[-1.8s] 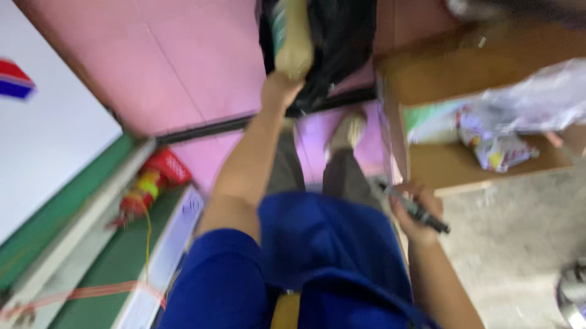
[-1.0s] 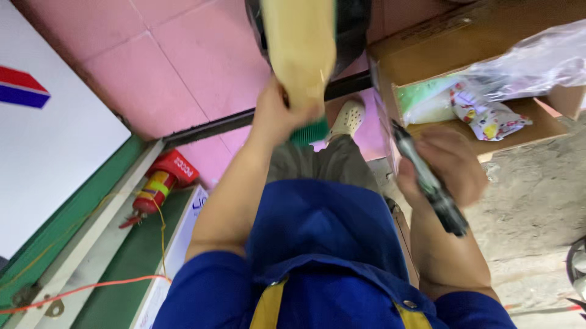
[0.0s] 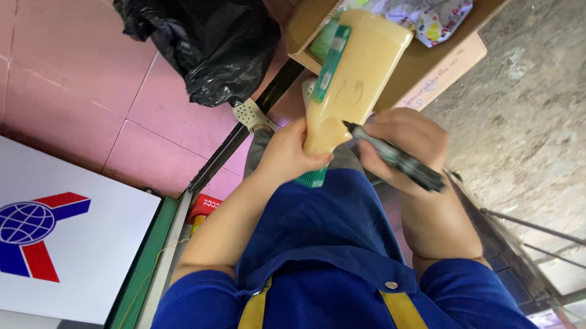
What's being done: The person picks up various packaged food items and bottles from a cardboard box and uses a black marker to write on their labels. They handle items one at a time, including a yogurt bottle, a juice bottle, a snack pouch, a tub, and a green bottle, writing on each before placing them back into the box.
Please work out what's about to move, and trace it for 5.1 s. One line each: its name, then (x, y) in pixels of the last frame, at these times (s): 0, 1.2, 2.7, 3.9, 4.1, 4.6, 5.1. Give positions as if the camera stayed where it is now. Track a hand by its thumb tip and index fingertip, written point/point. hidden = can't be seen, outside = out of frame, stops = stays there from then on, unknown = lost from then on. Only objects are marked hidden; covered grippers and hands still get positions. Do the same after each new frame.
black marker: (396, 157) (356, 166) hidden hidden hidden (386, 119) (370, 187)
yellow bottle with green cap: (353, 87) (340, 27) stops
left hand: (329, 156)/(320, 129) (247, 94)/(245, 74) (196, 188)/(201, 191) (201, 224)/(204, 224) (202, 221)/(204, 223) (214, 173)/(215, 176) (267, 40)/(265, 42)
right hand: (368, 143)/(379, 131) (338, 160)/(338, 134) (307, 87)/(305, 69) (323, 53)/(323, 18) (306, 47)/(306, 13) (373, 132)/(383, 111) (360, 181)/(360, 167)

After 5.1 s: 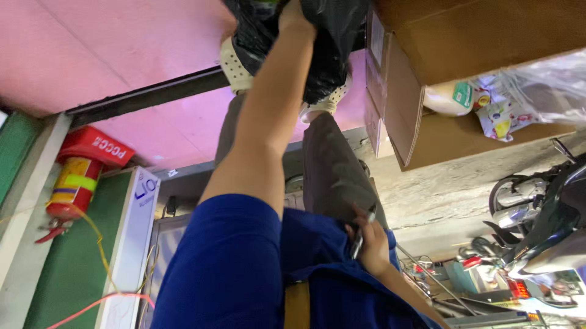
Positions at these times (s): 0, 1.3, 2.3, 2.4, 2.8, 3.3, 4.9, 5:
black marker: (360, 238) (365, 213) outside outside outside outside (394, 192) (393, 167)
brown sugar pouch: hidden (175, 78) outside outside outside outside hidden hidden
white tub with blue spots: hidden hidden hidden hidden hidden hidden outside (231, 3)
left hand: (320, 9)/(314, 7) (173, 124)/(174, 79) outside outside outside outside (232, 11)/outside (231, 23)/outside
right hand: (350, 225)/(357, 214) (350, 200)/(363, 177) unknown

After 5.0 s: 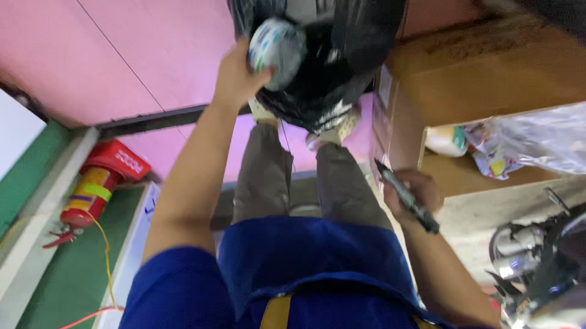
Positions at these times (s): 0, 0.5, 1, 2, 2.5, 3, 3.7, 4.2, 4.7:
black marker: (407, 196) (357, 134) (367, 152) (422, 246) (414, 173) (417, 179) (538, 297) (461, 248) (449, 223)
white tub with blue spots: (277, 53) (315, 87) (325, 92) (467, 145) stops
white tub with blue spots: hidden (283, 47) (283, 47) (292, 45) (297, 80) (343, 117) (493, 180) hidden hidden
left hand: (273, 67)/(258, 36) (295, 118)/(285, 72) (310, 122)/(300, 79) (287, 42)/(283, 36) (284, 98)/(282, 67) (305, 149)/(314, 96) (484, 182)/(463, 147) (270, 13)/(248, 8) (244, 27)/(237, 33)
right hand: (381, 179)/(395, 172) (317, 122)/(330, 109) (348, 148)/(361, 137) (404, 227)/(415, 226) (381, 158)/(391, 155) (367, 156)/(386, 146) (528, 275)/(549, 272) (441, 229)/(460, 225) (424, 199)/(446, 194)

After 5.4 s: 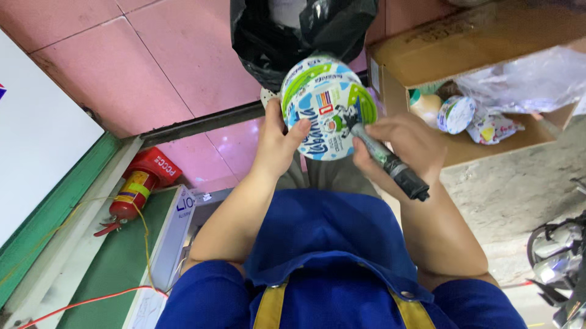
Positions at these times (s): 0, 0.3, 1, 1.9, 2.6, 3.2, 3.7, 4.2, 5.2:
black marker: (388, 160) (405, 183) (562, 320) outside (476, 205) (490, 250) (519, 283) (527, 279) (428, 223)
white tub with blue spots: (317, 73) (321, 72) (382, 187) (379, 205) (416, 234) (456, 107) stops
white tub with blue spots: (329, 115) (338, 124) (393, 167) (400, 192) (415, 182) (454, 219) (457, 202) (457, 204) hidden
left hand: (307, 120)/(294, 103) (315, 131)/(303, 108) (380, 215)/(398, 246) (380, 248)/(400, 278) (404, 269)/(422, 267) (436, 197)/(439, 181) (445, 190)/(448, 174) (449, 192)/(450, 178) (290, 86)/(288, 89)
right hand: (353, 140)/(369, 131) (372, 165)/(390, 157) (476, 290)/(501, 277) (485, 322)/(507, 310) (457, 201)/(451, 184) (487, 240)/(501, 237) (508, 264)/(511, 252) (517, 255)/(520, 249) (415, 212)/(428, 193)

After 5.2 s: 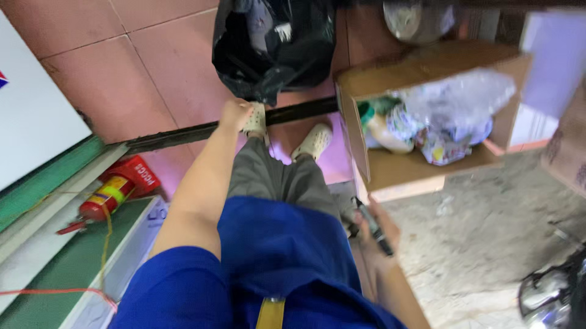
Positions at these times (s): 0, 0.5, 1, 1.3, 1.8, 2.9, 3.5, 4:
black marker: (373, 226) (353, 230) (352, 202) (343, 160) (377, 284) (404, 323) (370, 327) outside
white tub with blue spots: hidden hidden (258, 58) (282, 127) (326, 189) (417, 167) (417, 167) hidden
black marker cap: hidden hidden hidden hidden hidden hidden (337, 288) outside
right hand: (361, 215)/(372, 197) (344, 217)/(347, 209) (341, 192)/(348, 179) (312, 148)/(326, 137) (339, 238)/(357, 238) (396, 294)/(408, 293) (364, 324)/(361, 308) outside

